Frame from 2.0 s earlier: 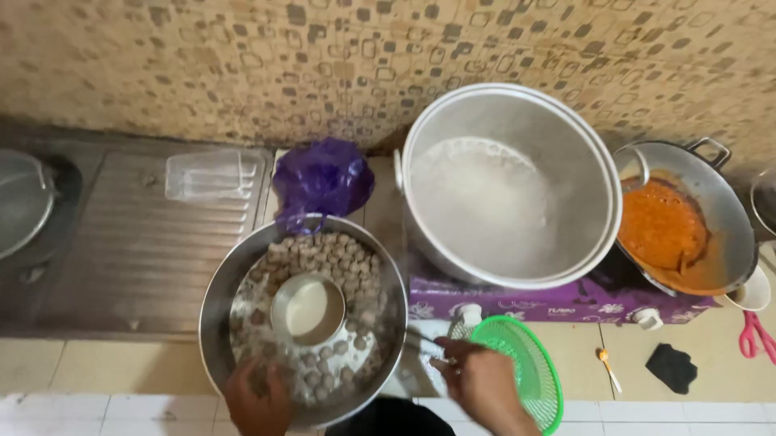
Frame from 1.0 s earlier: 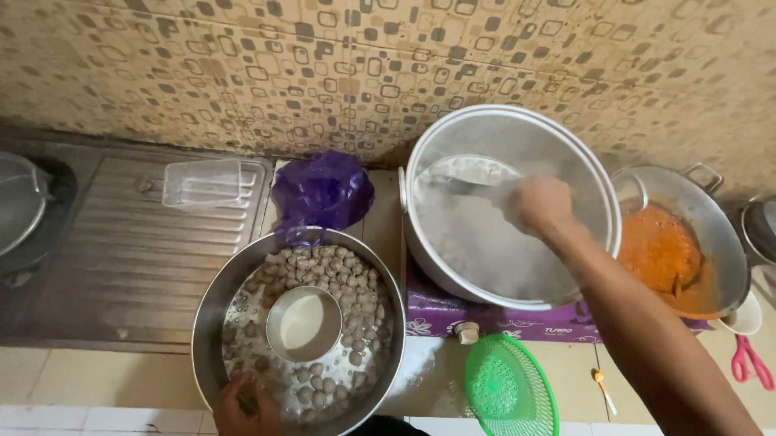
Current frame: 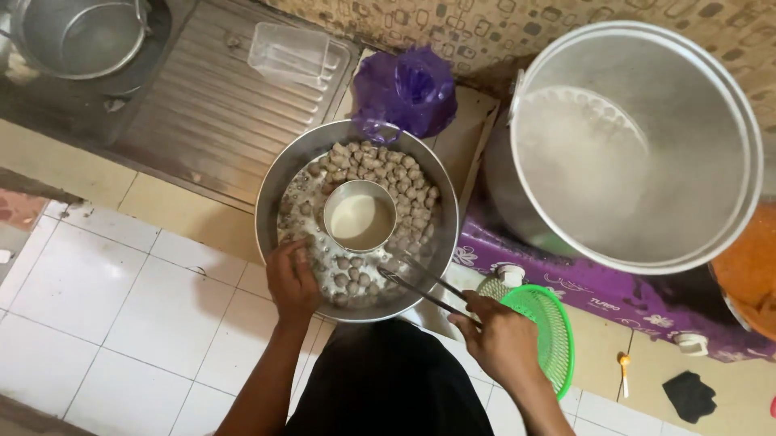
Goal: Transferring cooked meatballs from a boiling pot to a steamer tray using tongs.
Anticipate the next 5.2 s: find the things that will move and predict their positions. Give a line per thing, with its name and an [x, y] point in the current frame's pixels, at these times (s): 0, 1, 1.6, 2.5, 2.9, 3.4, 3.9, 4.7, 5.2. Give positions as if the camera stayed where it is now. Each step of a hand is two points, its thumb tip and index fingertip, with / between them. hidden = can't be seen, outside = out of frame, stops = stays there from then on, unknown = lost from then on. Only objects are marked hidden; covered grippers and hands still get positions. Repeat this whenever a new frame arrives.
metal tongs: [434, 291] [639, 139] [693, 224] [759, 209] [774, 162] [624, 103] outside [456, 278] [618, 114]
left hand: [302, 255]/[301, 242] [311, 257]/[305, 242] [308, 253]/[305, 239] [308, 254]/[305, 242] [308, 249]/[305, 241] [311, 245]/[307, 233] [312, 241]/[307, 231] [308, 255]/[304, 243] [314, 250]/[310, 238]
right hand: [453, 316]/[467, 293] [683, 190]/[699, 170] [735, 239]/[750, 236] outside outside [642, 114]/[660, 126] outside [479, 311]/[495, 279] [635, 137]/[658, 140]

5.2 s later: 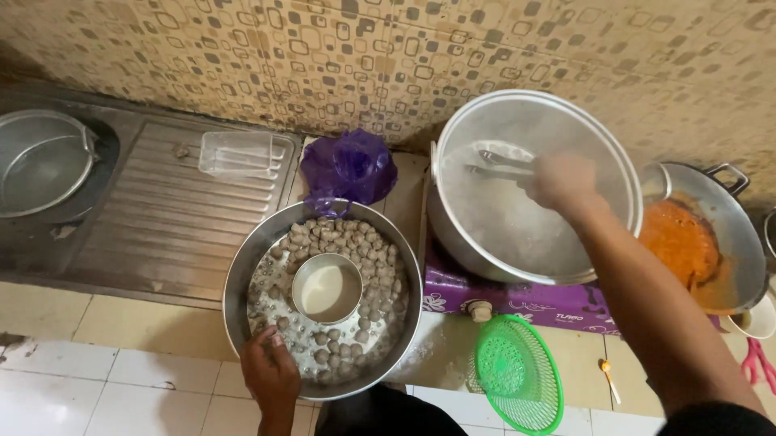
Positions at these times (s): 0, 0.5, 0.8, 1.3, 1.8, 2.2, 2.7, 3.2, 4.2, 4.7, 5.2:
metal tongs: [509, 168] [544, 178] [510, 267] [508, 234] [489, 176] [544, 188] [440, 321] [522, 180] [555, 197] [421, 328] [498, 182]
meatball: hidden hidden hidden hidden hidden [500, 172] [399, 302] hidden hidden hidden hidden
meatball: hidden hidden hidden hidden hidden hidden hidden hidden [507, 167] [359, 315] hidden
right hand: [527, 183]/[544, 182] [579, 207]/[584, 199] [555, 310]/[567, 288] [552, 294]/[559, 259] [505, 188]/[516, 188] [575, 206]/[582, 196] [483, 344]/[473, 321] [554, 211]/[575, 204] [595, 230]/[603, 219] [447, 352]/[454, 325] [516, 195]/[532, 189]

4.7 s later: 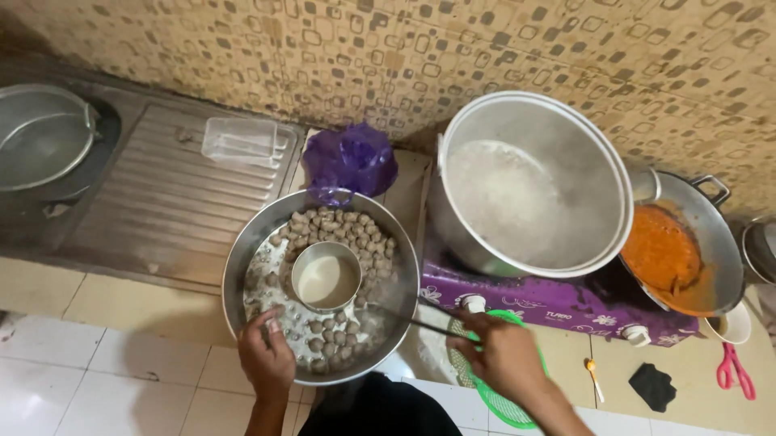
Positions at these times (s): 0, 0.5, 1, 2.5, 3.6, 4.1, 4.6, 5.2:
metal tongs: [427, 317] [506, 181] [530, 171] [517, 167] [407, 318] [555, 187] [503, 185] [480, 290]
meatball: hidden hidden hidden hidden hidden hidden [472, 180] [424, 263]
right hand: [451, 341]/[459, 316] [523, 194]/[538, 189] [561, 187]/[565, 180] [541, 183]/[554, 181] [432, 339]/[440, 323] [584, 215]/[598, 204] [530, 194]/[542, 196] [513, 321]/[519, 298]

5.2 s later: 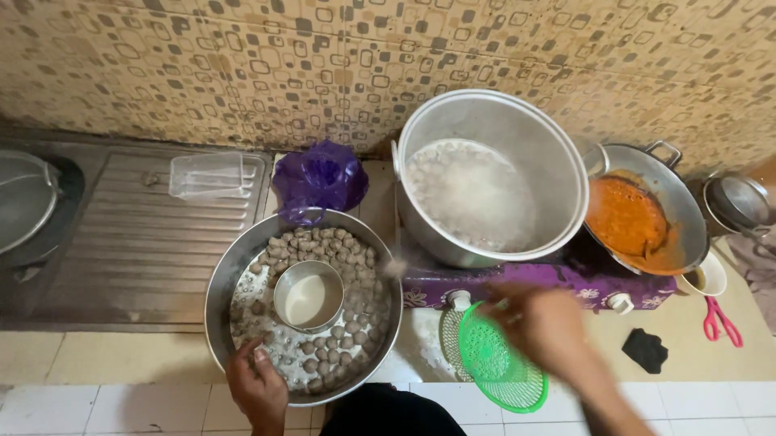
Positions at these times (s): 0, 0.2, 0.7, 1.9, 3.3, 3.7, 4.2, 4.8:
metal tongs: [451, 286] [385, 332] [528, 188] [517, 224] [494, 178] [431, 301] [470, 282] [488, 186]
meatball: [394, 268] [345, 326] hidden hidden hidden hidden hidden hidden
right hand: [485, 311]/[488, 287] [407, 346]/[418, 335] [559, 221]/[578, 180] [564, 258]/[566, 225] [523, 196]/[536, 192] [466, 326]/[476, 305] [505, 292]/[518, 261] [518, 191]/[527, 188]

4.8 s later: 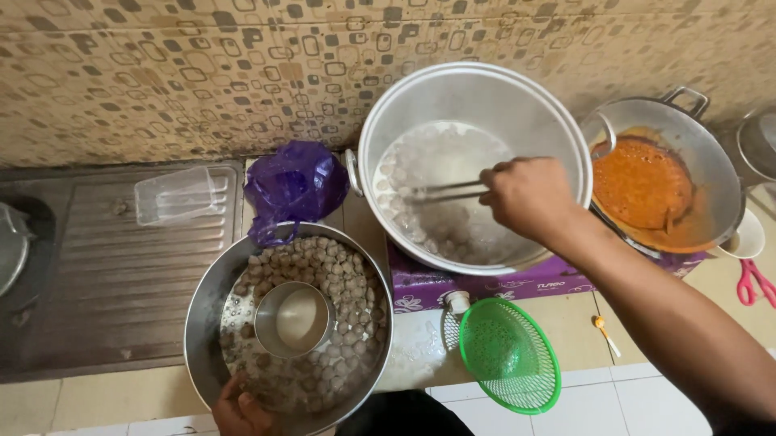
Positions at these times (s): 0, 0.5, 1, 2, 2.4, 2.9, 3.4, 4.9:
metal tongs: [455, 191] [418, 313] [443, 290] [462, 213] [379, 357] [441, 205] [443, 179] [432, 190]
meatball: [412, 195] [351, 305] hidden hidden hidden hidden hidden hidden
left hand: [248, 397]/[248, 375] [245, 402]/[232, 388] [238, 402]/[227, 387] [245, 399]/[242, 383] [241, 403]/[236, 386] [242, 407]/[234, 388] [237, 398]/[228, 384] [254, 376]/[233, 376]
right hand: [489, 193]/[498, 188] [471, 325]/[466, 295] [494, 308]/[487, 261] [508, 231]/[517, 208] [417, 366]/[410, 332] [473, 213]/[480, 195] [478, 188]/[482, 192] [457, 192]/[467, 186]

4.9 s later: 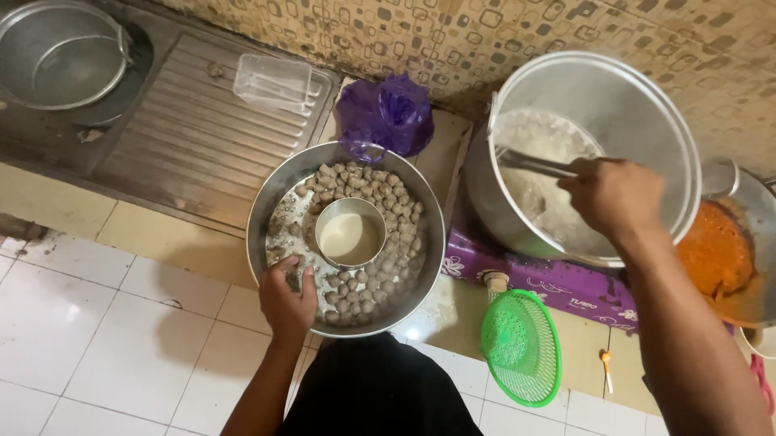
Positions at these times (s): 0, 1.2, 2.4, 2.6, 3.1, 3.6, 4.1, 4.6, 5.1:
metal tongs: [541, 166] [563, 173] [454, 291] [567, 208] [520, 164] [565, 185] [479, 283] [522, 166] [559, 187]
left hand: [309, 270]/[293, 262] [302, 281]/[295, 266] [295, 283]/[290, 269] [295, 280]/[288, 271] [297, 282]/[289, 269] stops
right hand: [568, 176]/[577, 174] [591, 199]/[610, 181] [475, 311]/[486, 283] [605, 254]/[627, 229] [537, 172]/[557, 172] [608, 222]/[622, 212] [518, 308]/[525, 272] [543, 181]/[564, 176] [606, 218]/[616, 210]

